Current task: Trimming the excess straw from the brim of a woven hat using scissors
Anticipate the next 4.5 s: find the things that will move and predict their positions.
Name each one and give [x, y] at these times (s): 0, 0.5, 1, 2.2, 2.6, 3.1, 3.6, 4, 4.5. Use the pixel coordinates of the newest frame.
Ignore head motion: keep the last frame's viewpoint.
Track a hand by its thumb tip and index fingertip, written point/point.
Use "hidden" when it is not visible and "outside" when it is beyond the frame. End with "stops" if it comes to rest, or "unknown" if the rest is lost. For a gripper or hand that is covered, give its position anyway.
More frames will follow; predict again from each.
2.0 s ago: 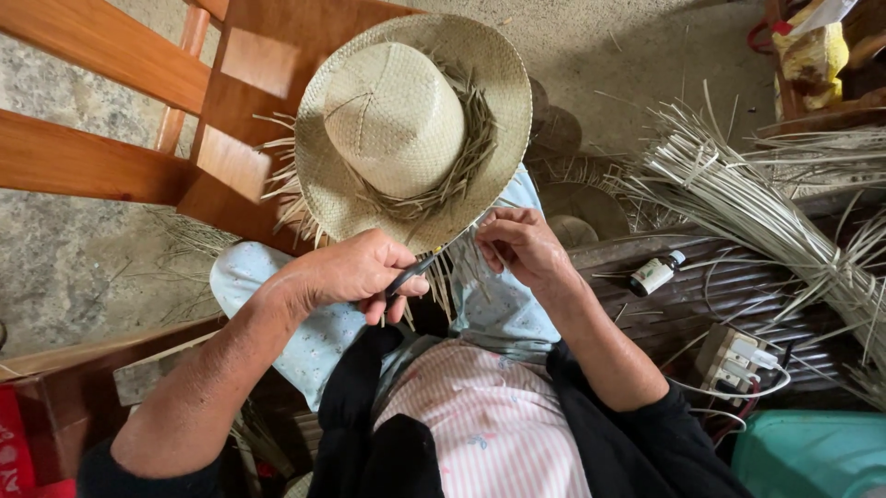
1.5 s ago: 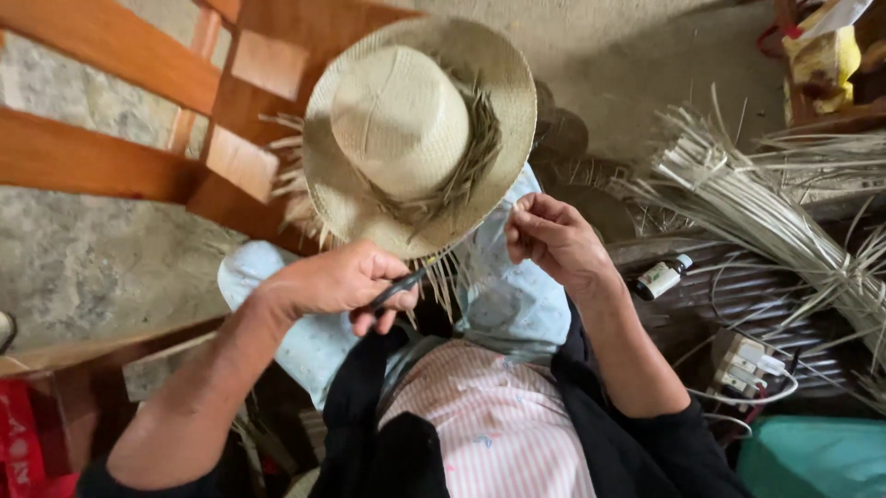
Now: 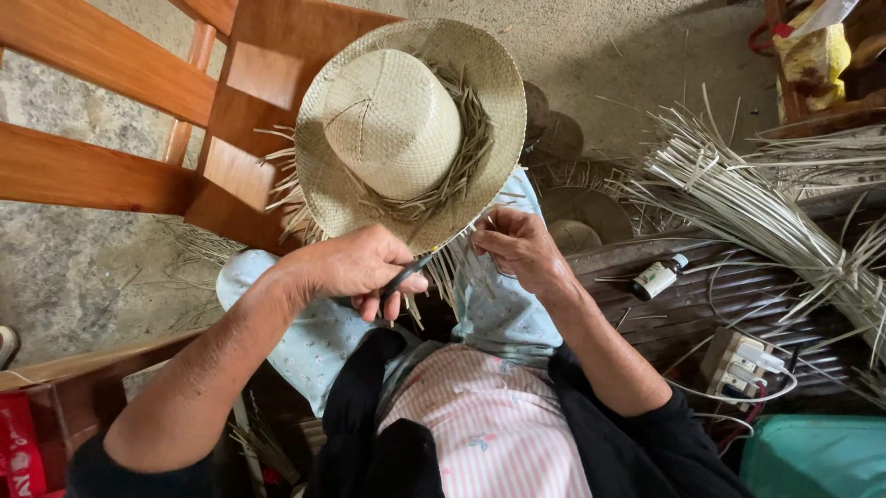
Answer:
black-handled scissors: [417, 264] [408, 268] [398, 281] [404, 268] [393, 284] [396, 285] [405, 268] [398, 272] [390, 290]
left hand: [429, 289]/[409, 298] [412, 297]/[391, 303] [402, 316]/[384, 324] [413, 293]/[394, 302] [393, 318]/[377, 327] [396, 319]/[380, 325] [409, 294]/[393, 304] [399, 306]/[382, 314] [388, 327]/[374, 332]
right hand: [472, 235]/[475, 232] [487, 230]/[488, 229] [459, 237]/[466, 235] [473, 238]/[475, 235] [454, 237]/[460, 239] [461, 239]/[466, 240] [460, 241]/[465, 241] [481, 229]/[481, 234] [455, 241]/[464, 241]

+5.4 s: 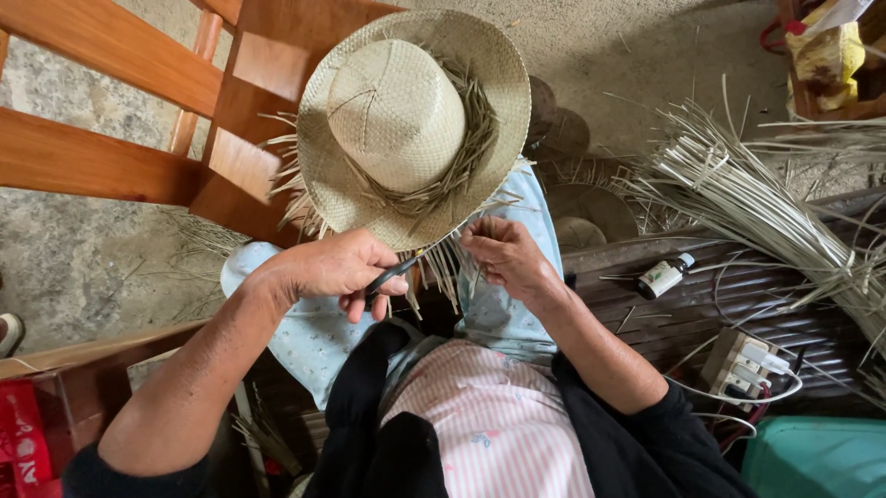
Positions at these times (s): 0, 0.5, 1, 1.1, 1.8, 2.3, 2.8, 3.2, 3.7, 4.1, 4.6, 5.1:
black-handled scissors: [406, 264] [400, 268] [390, 284] [389, 283] [400, 269] [393, 274] [388, 288] [390, 284] [394, 282] [393, 280] [401, 269] [405, 269]
left hand: [407, 290]/[393, 299] [398, 302]/[381, 309] [388, 323]/[371, 326] [388, 322]/[371, 324] [405, 292]/[388, 301] [391, 311]/[375, 316] [385, 324]/[365, 331] [390, 317]/[372, 323] [393, 315]/[374, 321] [395, 314]/[373, 321] [405, 294]/[388, 303] [404, 300]/[387, 309]
right hand: [461, 238]/[466, 239] [481, 224]/[480, 227] [448, 247]/[454, 244] [447, 248]/[453, 246] [455, 247]/[462, 246] [470, 235]/[471, 234] [451, 243]/[462, 246] [454, 240]/[463, 244] [457, 241]/[466, 245] [456, 241]/[465, 243] [453, 244]/[463, 248] [465, 240]/[475, 239]

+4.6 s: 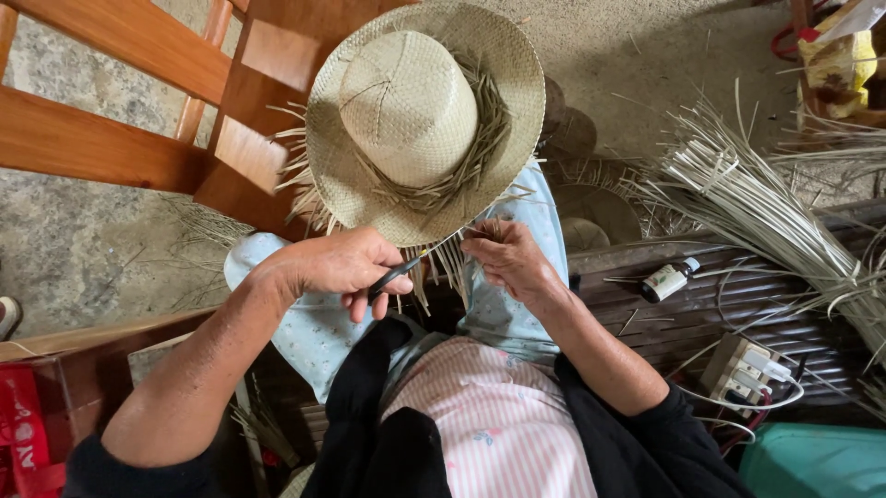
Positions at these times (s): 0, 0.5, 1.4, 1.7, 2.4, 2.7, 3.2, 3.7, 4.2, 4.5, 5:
woven straw hat: [425, 122] [425, 122] [425, 122] [425, 122] [425, 122] [425, 122] [425, 122] [414, 131] [404, 150] [377, 152] [366, 156]
black-handled scissors: [408, 264] [412, 265] [394, 286] [396, 275] [402, 276] [371, 314] [270, 311] [277, 304] [383, 260] [384, 261] [369, 248]
bunch of straw clippings: [486, 230] [501, 224] [484, 232] [485, 234] [510, 232] [420, 208] hidden hidden hidden hidden hidden
left hand: [412, 290]/[394, 299] [410, 296]/[393, 304] [388, 320]/[374, 325] [396, 307]/[379, 312] [392, 311]/[379, 316] [374, 345]/[366, 352] [281, 292]/[250, 288] [294, 282]/[260, 285] [368, 279]/[352, 250] [372, 278]/[359, 259] [372, 278]/[346, 254]
right hand: [459, 242]/[469, 245] [472, 238]/[482, 237] [461, 242]/[472, 247] [461, 245]/[471, 249] [482, 249]/[492, 249] [427, 223]/[417, 208] [507, 170]/[544, 135] [509, 187]/[537, 137] [499, 185]/[518, 131] [490, 170]/[519, 136] [444, 248]/[442, 232]

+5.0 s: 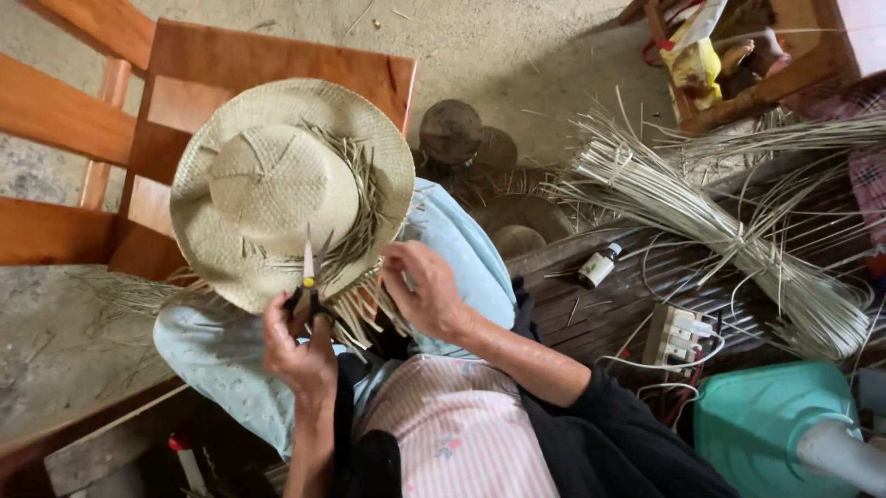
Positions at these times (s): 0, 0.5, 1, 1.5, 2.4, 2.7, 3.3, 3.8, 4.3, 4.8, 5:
woven straw hat: [292, 194] [292, 199] [295, 200] [295, 203] [294, 197] [295, 202] [299, 199] [282, 197] [306, 174] [329, 168] [332, 170]
left hand: [317, 313]/[285, 293] [321, 315]/[289, 297] [325, 316]/[292, 298] [325, 318]/[292, 301] [325, 312]/[294, 296] [325, 317]/[293, 299] [322, 316]/[289, 301] [304, 306]/[268, 288] [319, 301]/[284, 282] [327, 293]/[300, 265] [320, 301]/[288, 272]
right hand: [383, 270]/[379, 255] [375, 272]/[370, 261] [384, 271]/[374, 265] [385, 272]/[375, 266] [386, 284]/[378, 284] [376, 291]/[370, 290] [381, 304]/[369, 296] [386, 253]/[376, 251] [398, 276]/[396, 263] [397, 252]/[404, 251] [408, 243]/[412, 241]

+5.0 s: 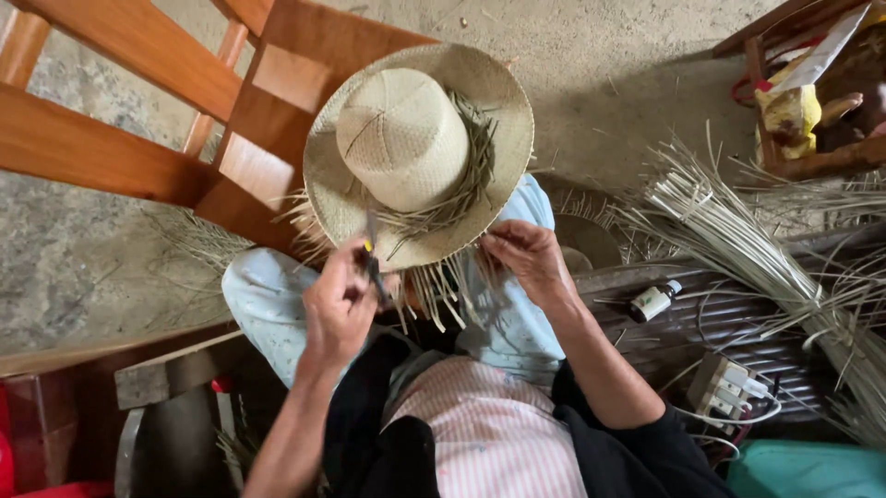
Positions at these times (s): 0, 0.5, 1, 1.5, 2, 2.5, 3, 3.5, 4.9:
black-handled scissors: [371, 257] [441, 301] [449, 276] [441, 267] [444, 270] [429, 291] [437, 274] stops
bunch of straw clippings: hidden hidden hidden hidden [509, 242] [495, 255] [507, 244] [514, 241] [499, 238]
left hand: [391, 279]/[366, 245] [453, 334]/[431, 343] [460, 304]/[434, 315] [460, 289]/[435, 300] [451, 296]/[430, 306] [437, 324]/[414, 337] [443, 301]/[417, 315] [445, 294]/[423, 305] [438, 302]/[416, 313]
right hand: [477, 239]/[481, 237] [490, 243]/[493, 246] [492, 240]/[497, 246] [489, 242]/[495, 248] [501, 236]/[501, 238] [482, 247]/[487, 251] stops

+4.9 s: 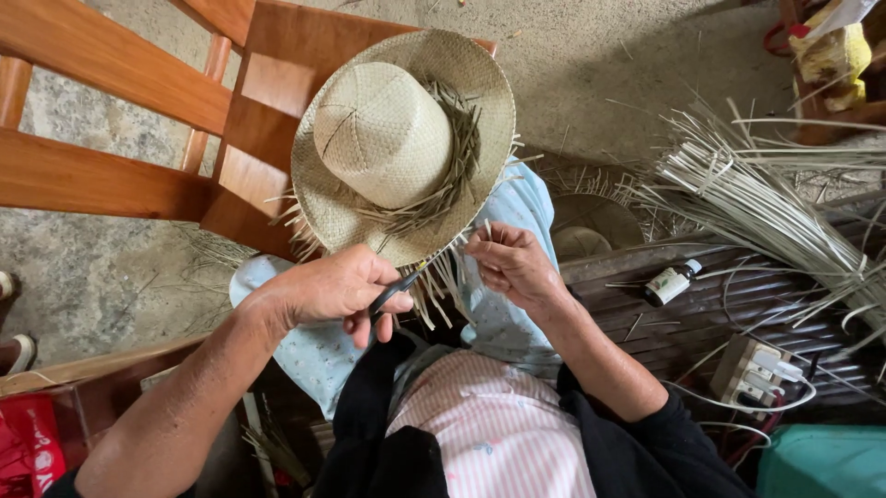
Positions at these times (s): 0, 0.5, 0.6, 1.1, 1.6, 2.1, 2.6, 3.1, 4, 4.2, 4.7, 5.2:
black-handled scissors: [411, 277] [410, 280] [410, 284] [400, 299] [400, 296] [405, 290] [410, 275] [406, 274] [392, 295] [396, 286] [399, 279] [405, 275]
bunch of straw clippings: [487, 232] [482, 228] [487, 225] [494, 240] [497, 237] [495, 237] [491, 238] [477, 240] [476, 248] [476, 247] [476, 247] [486, 242]
left hand: [415, 307]/[397, 319] [410, 314]/[397, 322] [406, 321]/[392, 328] [401, 333]/[385, 343] [403, 328]/[381, 338] [407, 324]/[389, 333] [412, 304]/[392, 313] [412, 305]/[392, 315] [396, 329]/[377, 337] [400, 318]/[381, 325] [397, 310]/[384, 318] [407, 305]/[387, 313]
right hand: [468, 246]/[475, 247] [483, 236]/[483, 237] [481, 230]/[486, 239] [460, 247]/[467, 246] [466, 246]/[470, 244] [466, 245]/[470, 245] [463, 248]/[466, 247] [476, 246]/[478, 245] [458, 249]/[464, 253] stops

